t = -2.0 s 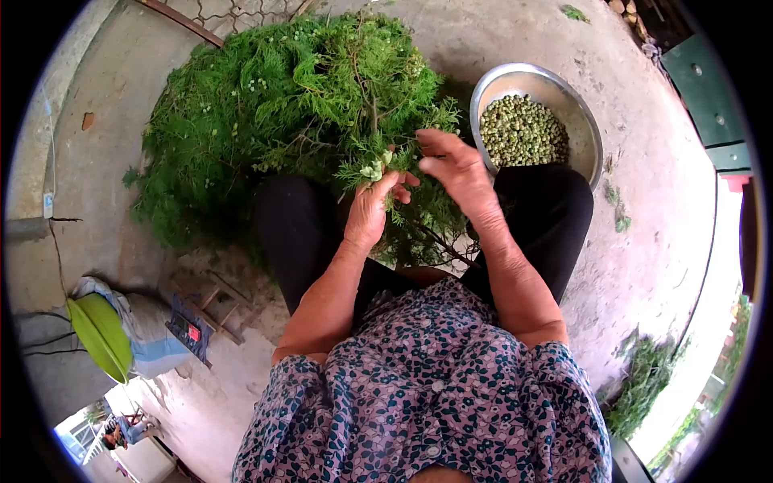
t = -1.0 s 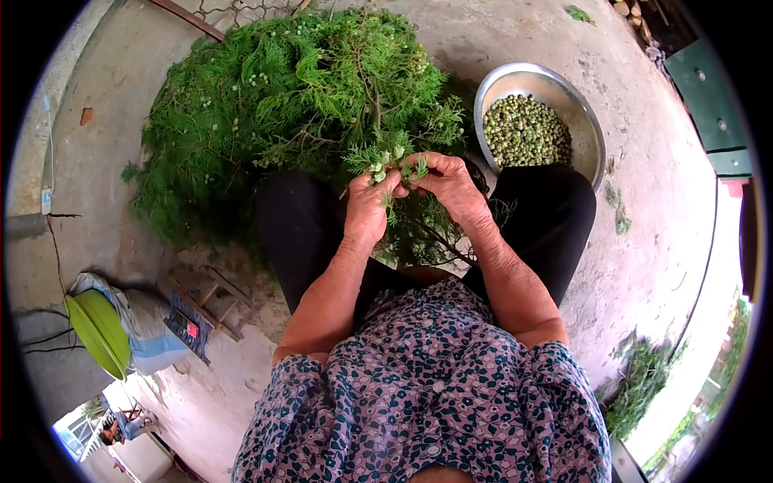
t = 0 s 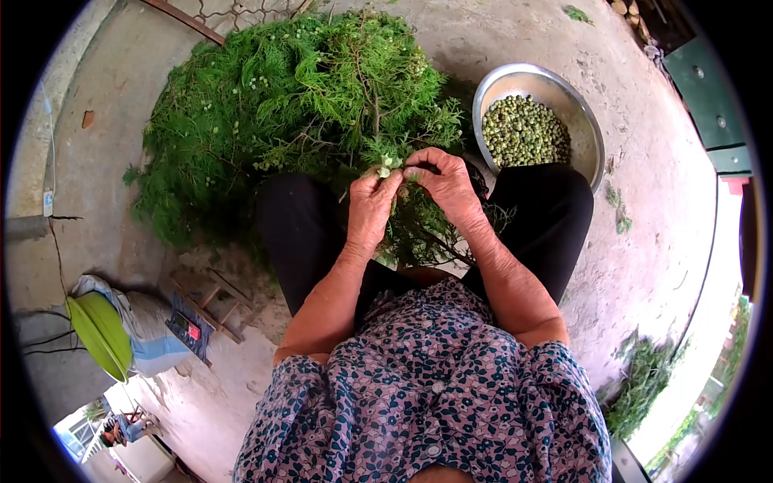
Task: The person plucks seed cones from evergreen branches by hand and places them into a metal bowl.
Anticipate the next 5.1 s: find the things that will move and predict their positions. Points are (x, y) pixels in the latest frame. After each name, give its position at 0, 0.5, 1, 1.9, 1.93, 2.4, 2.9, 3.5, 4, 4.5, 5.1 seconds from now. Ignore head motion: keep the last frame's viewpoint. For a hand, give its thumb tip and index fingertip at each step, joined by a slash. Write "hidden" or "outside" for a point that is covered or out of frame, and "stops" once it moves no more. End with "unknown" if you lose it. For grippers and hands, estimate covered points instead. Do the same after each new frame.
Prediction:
evergreen branch with seed cones: (413, 211) (413, 211) (415, 212) (425, 212) (425, 212) (421, 219) (423, 217) (424, 223) (411, 217) (345, 182) (325, 112)
left hand: (401, 174)/(404, 176) (399, 176)/(401, 181) (408, 184)/(409, 185) (400, 170)/(406, 170) (401, 171)/(407, 171) (411, 184)/(413, 190) (413, 186)/(416, 190) (416, 195)/(413, 202) (362, 172)/(366, 174) (266, 139)/(276, 143) (254, 62)/(262, 64)
right hand: (409, 172)/(408, 162) (441, 150)/(437, 148) (424, 160)/(417, 167) (551, 122)/(543, 115) (543, 122)/(536, 114) (418, 177)/(411, 163) (443, 156)/(436, 156) (413, 181)/(413, 177) (482, 146)/(469, 148) (412, 183)/(405, 184) (448, 158)/(448, 145)

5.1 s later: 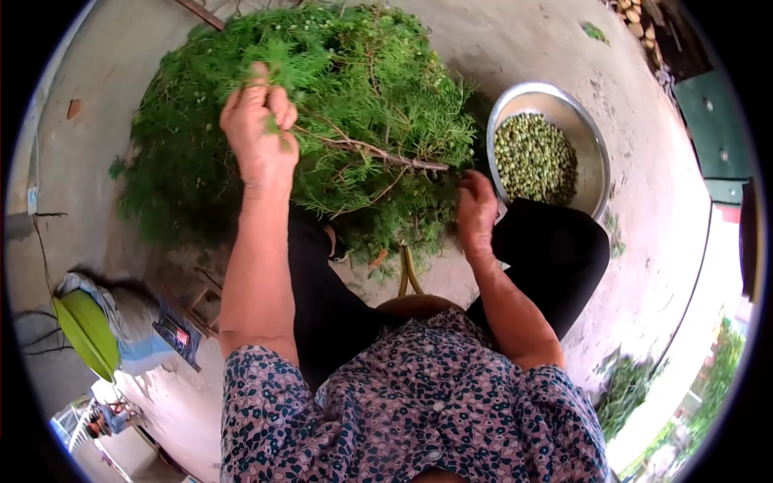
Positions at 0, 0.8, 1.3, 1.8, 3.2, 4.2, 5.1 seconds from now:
evergreen branch with seed cones: (344, 142) (359, 150) (376, 74) (335, 82) (399, 111) (401, 121) (403, 133)
left hand: (257, 69)/(268, 73) (273, 79)/(292, 76) (257, 93)/(264, 83) (299, 80)/(309, 82) (385, 124)/(371, 128) (378, 65)/(378, 60) (369, 60)/(374, 57)
right hand: (465, 187)/(467, 174) (411, 179)/(404, 171) (424, 112)/(419, 105) (392, 112)/(384, 110) (429, 76)/(422, 67) (405, 77)/(396, 77) (388, 86)/(380, 92)

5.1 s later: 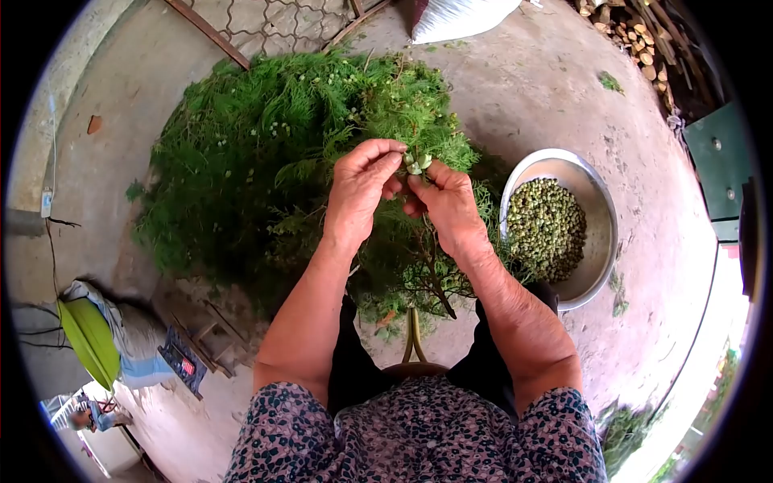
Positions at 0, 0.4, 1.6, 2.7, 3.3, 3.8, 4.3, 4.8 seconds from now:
evergreen branch with seed cones: (423, 223) (424, 224) (423, 231) (442, 231) (420, 225) (402, 219) stops
left hand: (399, 155)/(403, 151) (401, 164)/(405, 160) (396, 158)/(396, 159) (400, 143)/(441, 128) (395, 172)/(403, 170) (364, 152)/(379, 162) (385, 169)/(380, 163) (392, 178)/(385, 167)
right hand: (413, 177)/(406, 183) (414, 179)/(405, 188) (404, 179)/(403, 195) (408, 181)/(403, 179) (399, 184)/(398, 180) (443, 156)/(433, 158) (401, 192)/(396, 185) (410, 177)/(404, 173)

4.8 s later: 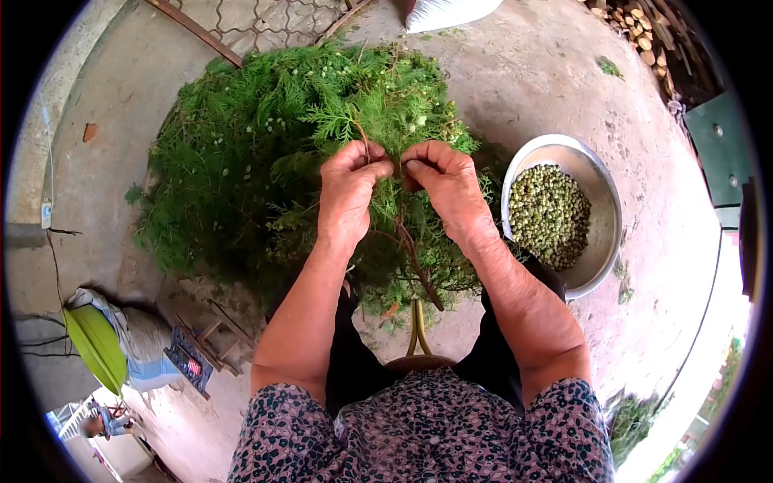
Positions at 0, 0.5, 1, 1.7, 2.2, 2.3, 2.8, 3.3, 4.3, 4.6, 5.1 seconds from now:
evergreen branch with seed cones: (402, 211) (403, 214) (401, 215) (403, 216) (400, 212) (397, 209) (383, 215) (377, 239) (401, 241) (370, 247) (182, 251)
left hand: (391, 167)/(383, 155) (401, 176)/(392, 158) (401, 180)/(395, 158) (408, 178)/(408, 170) (393, 166)/(393, 156) (383, 163)/(381, 154) (333, 161)/(340, 154) (297, 174)/(301, 172) (358, 295)/(339, 282) (400, 294)/(399, 281) (208, 334)/(197, 311)
right hand: (409, 165)/(403, 161) (415, 165)/(407, 158) (416, 174)/(409, 156) (411, 165)/(413, 152) (435, 133)/(425, 130) (448, 126)/(441, 121) (458, 156)/(448, 159) (583, 213)/(571, 215) (409, 296)/(405, 292) (398, 322)/(391, 317) (416, 293)/(415, 291)

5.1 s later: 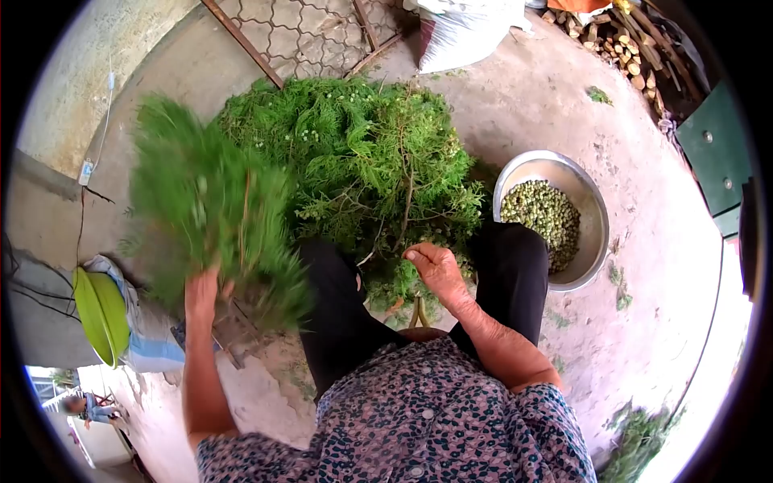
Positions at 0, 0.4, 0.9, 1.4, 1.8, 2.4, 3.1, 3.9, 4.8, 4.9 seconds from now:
evergreen branch with seed cones: (217, 211) (217, 239) (218, 267) (220, 289) (282, 182) (384, 220) (385, 239) (390, 241) stops
left hand: (224, 288)/(219, 266) (258, 398)/(259, 400) (253, 394)/(254, 394) (229, 340)/(221, 331) (258, 208)/(258, 205) (386, 265)/(391, 243) (398, 279)/(394, 272) (402, 281)/(405, 270) (402, 281)/(406, 265) (394, 288)/(405, 275)
right hand: (410, 254)/(410, 255) (396, 272)/(396, 273) (403, 265)/(399, 270) (401, 270)/(397, 268) (504, 214)/(489, 219) (471, 235)/(464, 230) (414, 223)/(418, 223) (416, 240)/(420, 230) (430, 228)/(429, 219) (419, 234)/(424, 214)

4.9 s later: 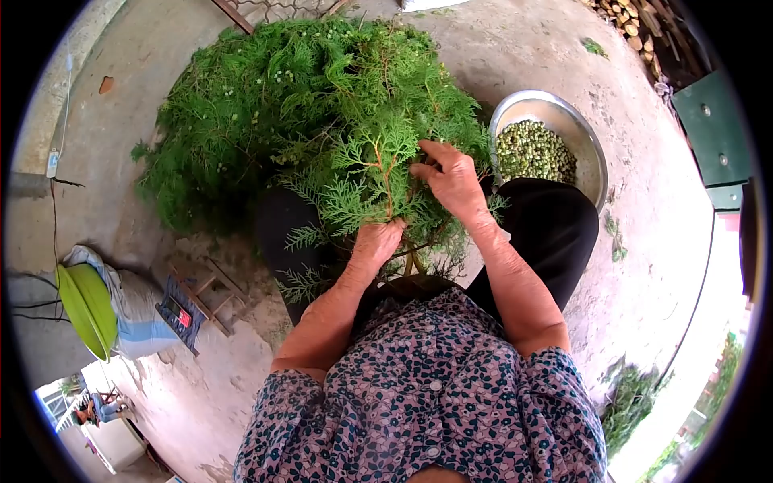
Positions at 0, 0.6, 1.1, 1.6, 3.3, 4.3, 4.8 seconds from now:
evergreen branch with seed cones: (386, 179) (384, 177) (395, 177) (392, 180) (400, 171) stops
left hand: (387, 232)/(398, 217) (395, 227)/(401, 218) (396, 228)/(397, 225) (391, 229)/(398, 222) (395, 236)/(396, 217) (405, 219)/(400, 204) (401, 216)/(395, 202)
right hand: (416, 167)/(421, 145) (444, 152)/(446, 154) (438, 149)/(449, 138) (495, 125)/(492, 130) (506, 146)/(522, 125) (466, 147)/(462, 141) (564, 136)/(566, 125)

